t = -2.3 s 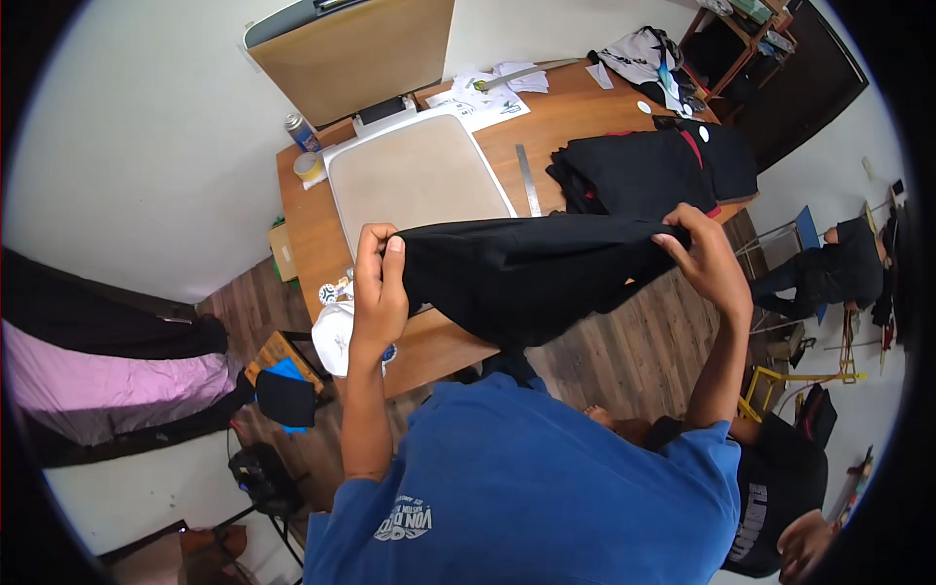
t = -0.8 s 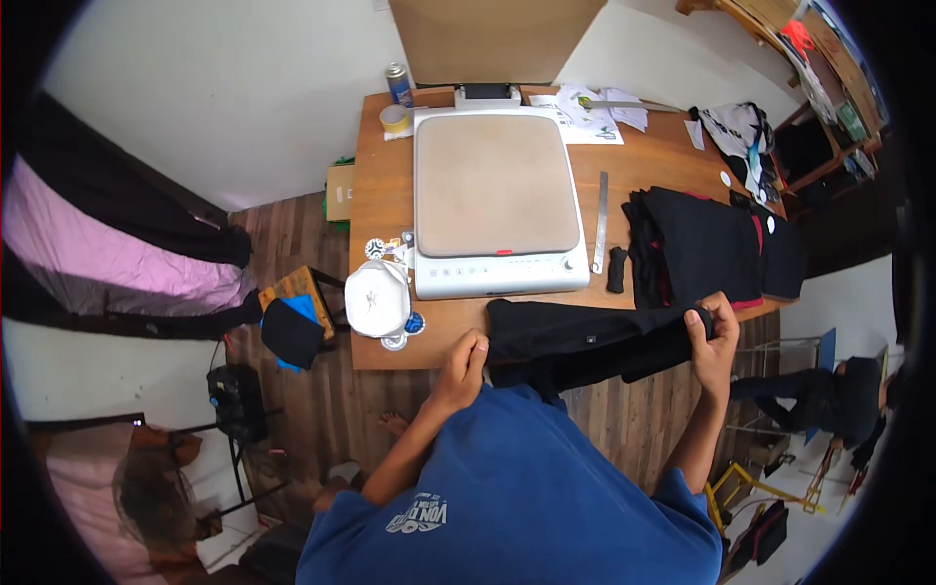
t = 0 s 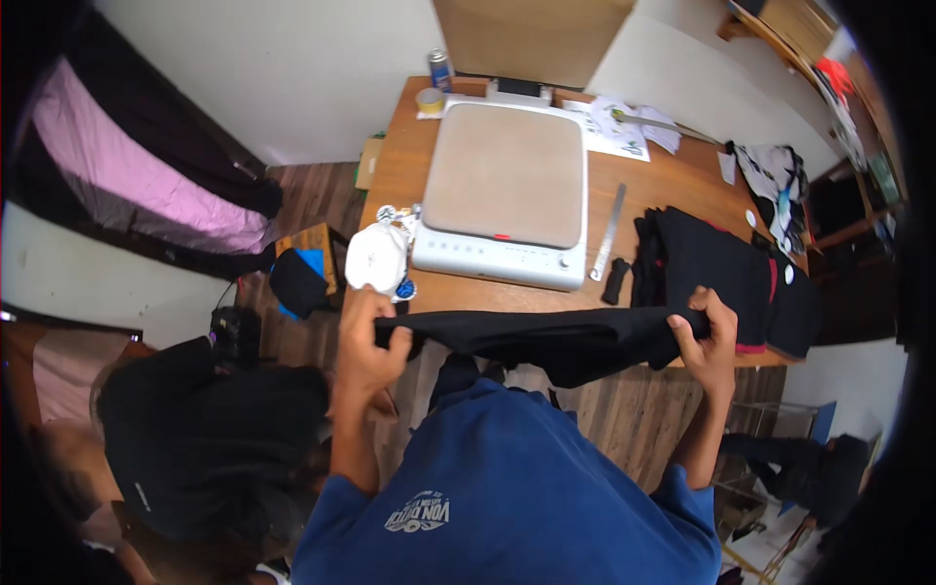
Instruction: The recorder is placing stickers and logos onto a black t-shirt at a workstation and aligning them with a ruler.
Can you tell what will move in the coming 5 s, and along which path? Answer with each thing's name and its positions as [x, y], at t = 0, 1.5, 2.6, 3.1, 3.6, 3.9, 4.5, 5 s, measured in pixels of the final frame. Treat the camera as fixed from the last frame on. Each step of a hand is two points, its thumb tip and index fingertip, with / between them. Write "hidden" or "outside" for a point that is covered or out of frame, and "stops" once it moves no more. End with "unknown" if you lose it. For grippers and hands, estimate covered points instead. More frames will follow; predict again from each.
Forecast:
black t-shirt: [544, 339] [567, 341] [606, 331] [602, 320] [617, 338] [616, 363] [588, 416] [596, 320]
left hand: [395, 319]/[378, 312] [465, 268]/[456, 282] [487, 248]/[462, 248] [514, 230]/[499, 243] [522, 253]/[509, 249] [497, 332]/[470, 323] [408, 391]/[393, 377] [347, 218]/[327, 227]
right hand: [668, 312]/[690, 313] [652, 339]/[657, 339] [736, 308]/[739, 332] [708, 307]/[706, 304] [714, 318]/[726, 316] [708, 362]/[739, 365] [710, 448]/[730, 423] [741, 286]/[752, 279]

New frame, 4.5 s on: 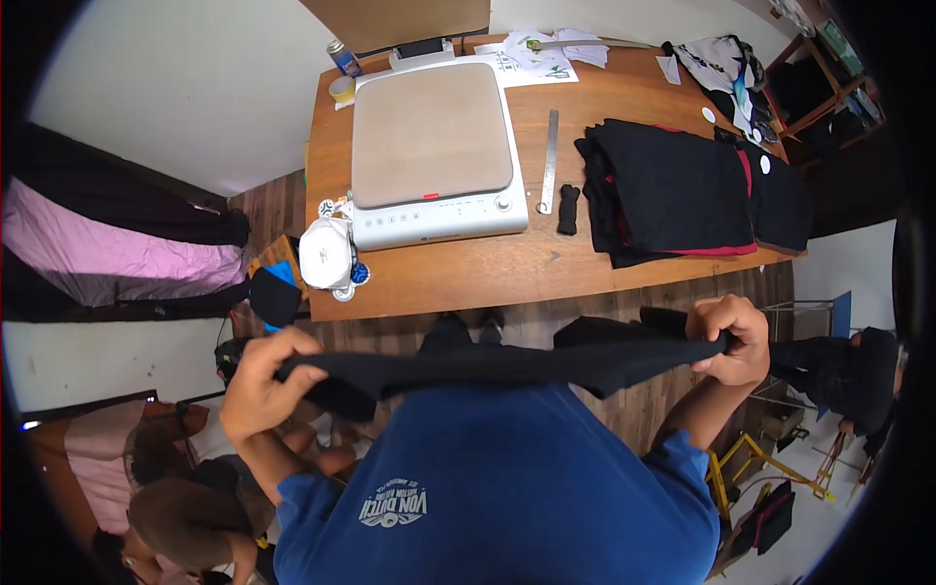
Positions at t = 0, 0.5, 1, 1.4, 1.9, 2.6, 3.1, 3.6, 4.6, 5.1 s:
black t-shirt: [497, 366] [439, 257] [419, 146] [438, 164] [432, 152] [431, 144] [427, 144] [430, 159] [438, 171] [442, 177]
left hand: [319, 368]/[307, 358] [205, 233]/[202, 245] [305, 55]/[304, 62] [362, 79]/[356, 81] [364, 84]/[362, 84] [363, 79]/[363, 76] [356, 132]/[358, 121] [337, 165]/[341, 178] [354, 217]/[348, 196] [396, 280]/[384, 263]
right hand: [682, 382]/[707, 346] [670, 172]/[685, 161] [517, 26]/[526, 26] [498, 69]/[505, 66] [493, 68]/[494, 66] [476, 58]/[480, 60] [501, 120]/[508, 107] [523, 167]/[537, 172] [533, 225]/[546, 222] [538, 281]/[554, 275]

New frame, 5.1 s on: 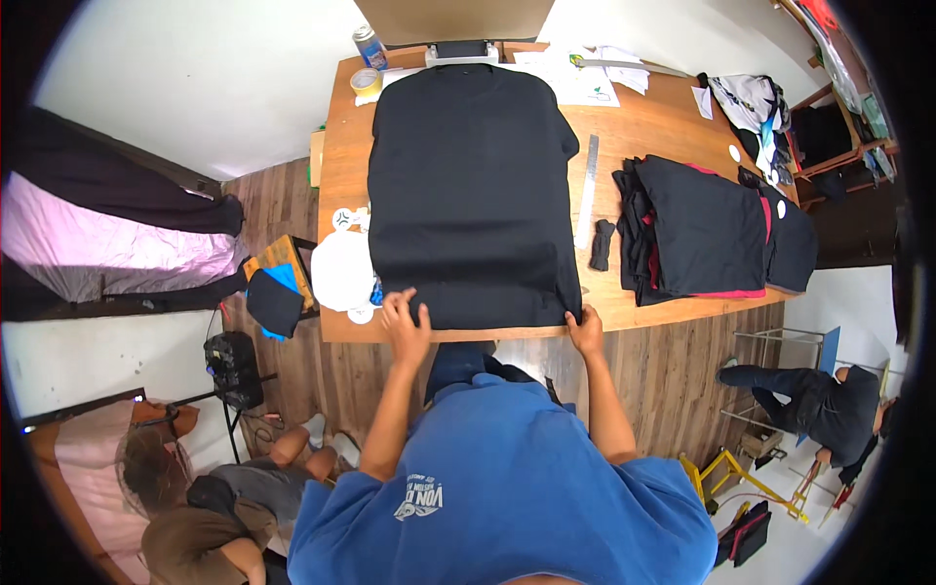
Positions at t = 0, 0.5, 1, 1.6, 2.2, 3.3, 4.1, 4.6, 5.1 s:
left hand: [417, 306]/[405, 288] [400, 324]/[386, 315] [377, 321]/[374, 318] [377, 318]/[375, 318] [380, 319]/[377, 320] [417, 198]/[407, 180] [395, 127]/[375, 110] [384, 110]/[361, 91] [382, 99]/[360, 89]
right hand: [558, 311]/[574, 305] [574, 305]/[579, 307] [577, 310]/[576, 307] [560, 277]/[559, 288] [557, 314]/[563, 318] [540, 217]/[543, 196] [521, 155]/[532, 131] [527, 111]/[537, 92] [559, 93]/[566, 87]

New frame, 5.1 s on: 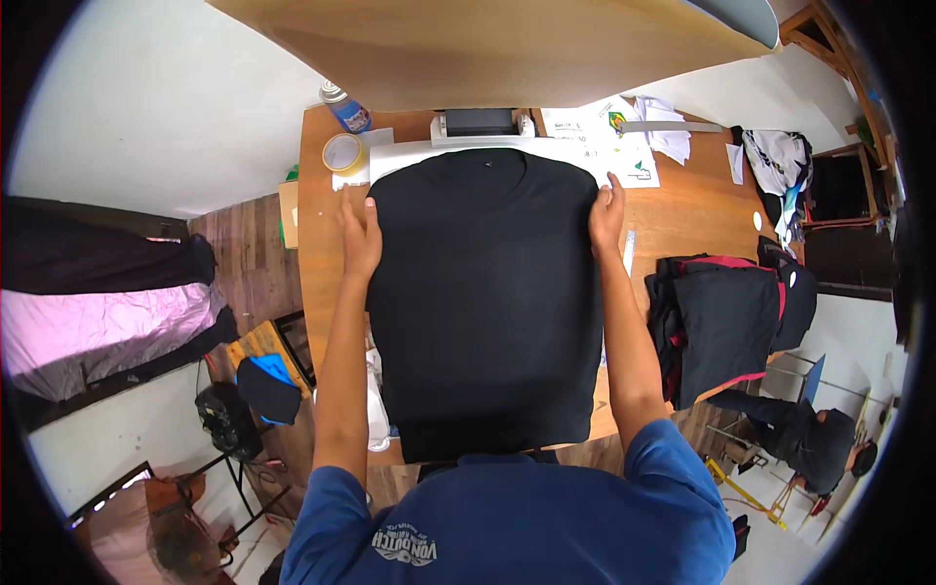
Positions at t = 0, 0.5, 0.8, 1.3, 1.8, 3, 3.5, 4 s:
white cap: [369, 409] [369, 409] [369, 409] [369, 409] [369, 409] [369, 409] [362, 409] [313, 320]
left hand: [375, 201]/[342, 179] [384, 227]/[361, 201] [434, 296]/[419, 264] [412, 297]/[366, 265] [446, 371]/[426, 345] [368, 433]/[349, 420] [373, 433]/[367, 429] [337, 349]/[327, 344]
right hand: [598, 184]/[603, 171] [578, 229]/[582, 209] [533, 297]/[537, 268] [554, 298]/[583, 276] [577, 397]/[585, 384] [497, 415]/[506, 413] [503, 416]/[516, 418] [505, 426]/[518, 426]

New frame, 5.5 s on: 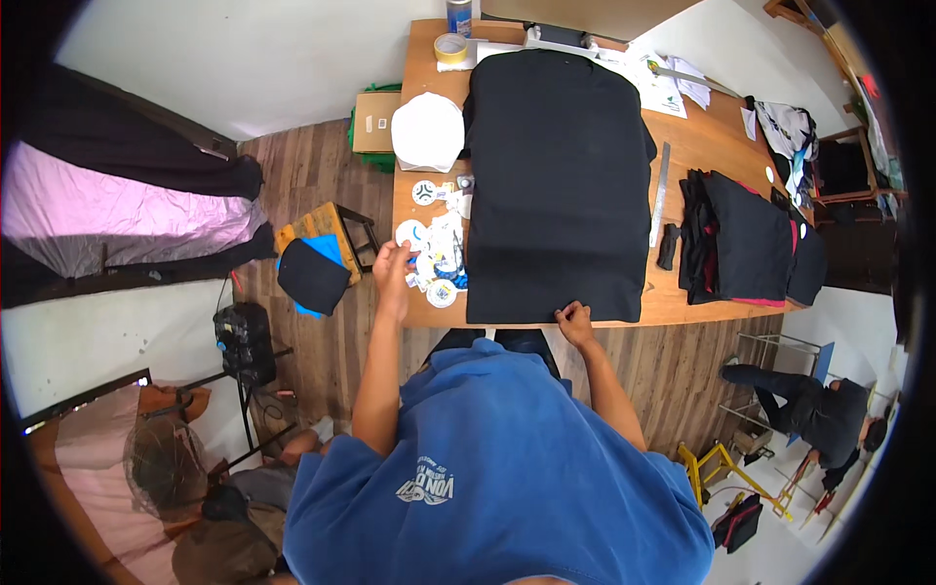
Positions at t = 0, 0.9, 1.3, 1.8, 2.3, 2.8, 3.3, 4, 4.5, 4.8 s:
round white logo sticker: [411, 234] [588, 203] [605, 142] [605, 142] [599, 132] [599, 125] [602, 125] stops
left hand: [401, 237]/[403, 237] [535, 246]/[533, 241] [520, 213]/[511, 197] [501, 177]/[482, 147] [497, 181]/[480, 151] [498, 179]/[481, 150] [496, 180]/[480, 149] [496, 170]/[479, 142] [507, 168]/[489, 139] [509, 165]/[489, 138]
right hand: [550, 308]/[561, 310] [590, 204]/[591, 200] [615, 149]/[619, 142] [618, 94]/[619, 83] [592, 156]/[597, 140] [591, 152]/[596, 136] [592, 151]/[596, 137] [638, 248]/[639, 242] [641, 243]/[642, 241] [671, 232]/[668, 238]

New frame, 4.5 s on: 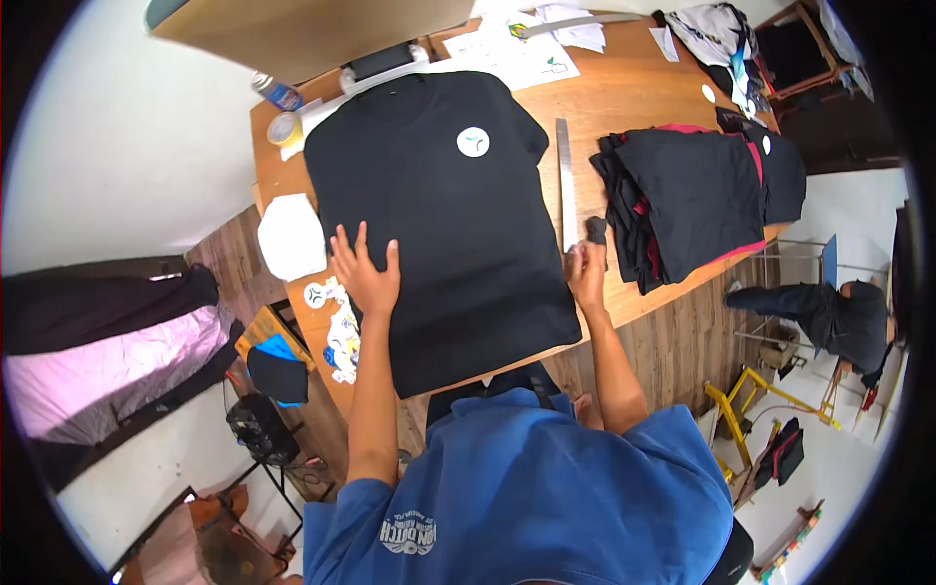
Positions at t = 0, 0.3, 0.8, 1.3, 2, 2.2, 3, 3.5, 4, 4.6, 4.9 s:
steel ruler: [566, 186] [583, 188] [574, 186] [490, 169] [486, 174] [486, 175] [486, 175] stops
left hand: [385, 238]/[356, 217] [387, 233]/[357, 214] [389, 234]/[359, 213] [388, 237]/[359, 215] [449, 174]/[436, 145] [450, 135]/[446, 108] [465, 171]/[454, 139] [463, 171]/[459, 151] [464, 171]/[457, 148] stops
right hand: [573, 245]/[574, 242] [603, 226]/[602, 231] [578, 225]/[573, 223] [506, 231]/[511, 206] [500, 247]/[500, 218] [498, 253]/[500, 221] [498, 256]/[501, 224] [503, 250]/[506, 220] stops

